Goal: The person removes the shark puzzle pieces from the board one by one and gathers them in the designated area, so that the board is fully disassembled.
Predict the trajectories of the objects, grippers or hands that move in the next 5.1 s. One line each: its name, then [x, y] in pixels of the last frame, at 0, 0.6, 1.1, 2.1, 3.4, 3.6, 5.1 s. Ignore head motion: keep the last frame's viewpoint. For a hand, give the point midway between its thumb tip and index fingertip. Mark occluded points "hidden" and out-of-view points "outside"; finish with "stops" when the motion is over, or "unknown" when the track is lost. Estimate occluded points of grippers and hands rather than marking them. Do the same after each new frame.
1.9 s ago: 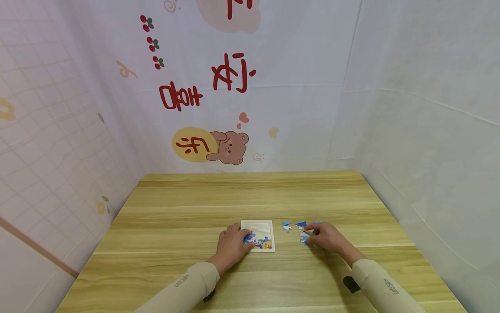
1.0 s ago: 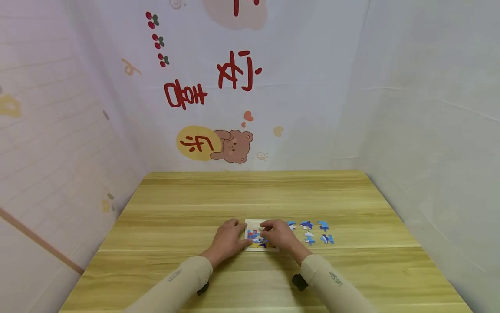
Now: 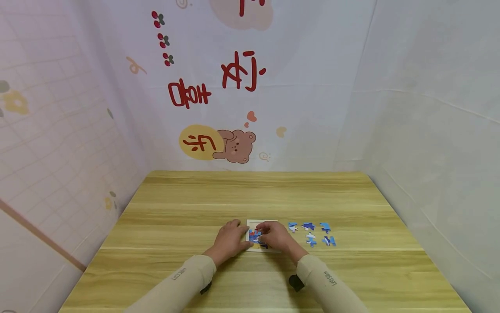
blue and pink puzzle piece: [255, 235] [255, 233] [261, 233] [293, 235] [296, 239] stops
right hand: [257, 237] [255, 236] [262, 235] [294, 238] [297, 240] [291, 241] [271, 247]

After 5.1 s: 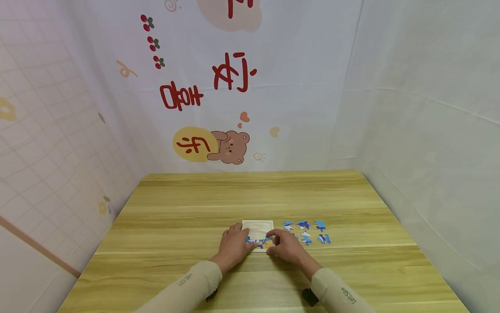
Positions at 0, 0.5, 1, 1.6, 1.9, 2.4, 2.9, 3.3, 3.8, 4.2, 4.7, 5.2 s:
puzzle corner piece with yellow shark: [268, 243] [267, 242] [268, 242] [270, 243] [277, 246] [303, 253] [326, 254] stops
right hand: [266, 246] [267, 245] [267, 245] [270, 247] [279, 251] [306, 257] [328, 258] [333, 259] [330, 258] [304, 246] [267, 246] [260, 249]

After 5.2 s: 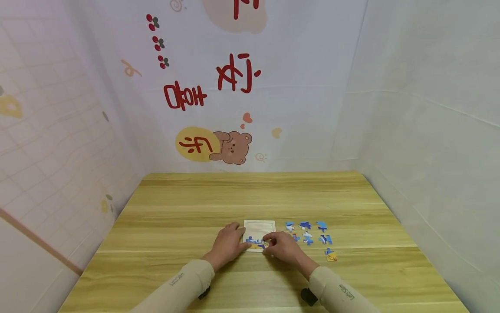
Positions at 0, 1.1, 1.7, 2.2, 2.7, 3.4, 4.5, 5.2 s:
blue, white and yellow puzzle edge piece: [261, 244] [262, 242] [274, 246] [296, 254] [308, 255] stops
right hand: [263, 250] [261, 247] [276, 251] [298, 258] [312, 260] [314, 258] [255, 246] [252, 249]

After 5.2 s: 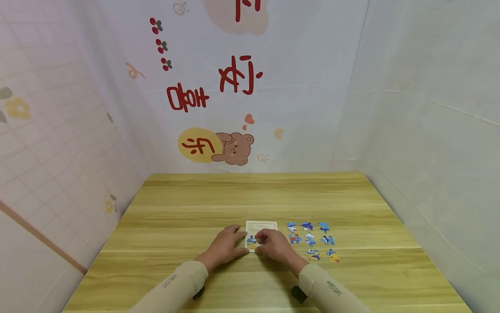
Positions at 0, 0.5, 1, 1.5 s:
blue and sandy yellow puzzle corner piece: [252, 243] [253, 243] [262, 244] [277, 247]
right hand: [255, 249] [255, 247] [265, 248] [280, 252]

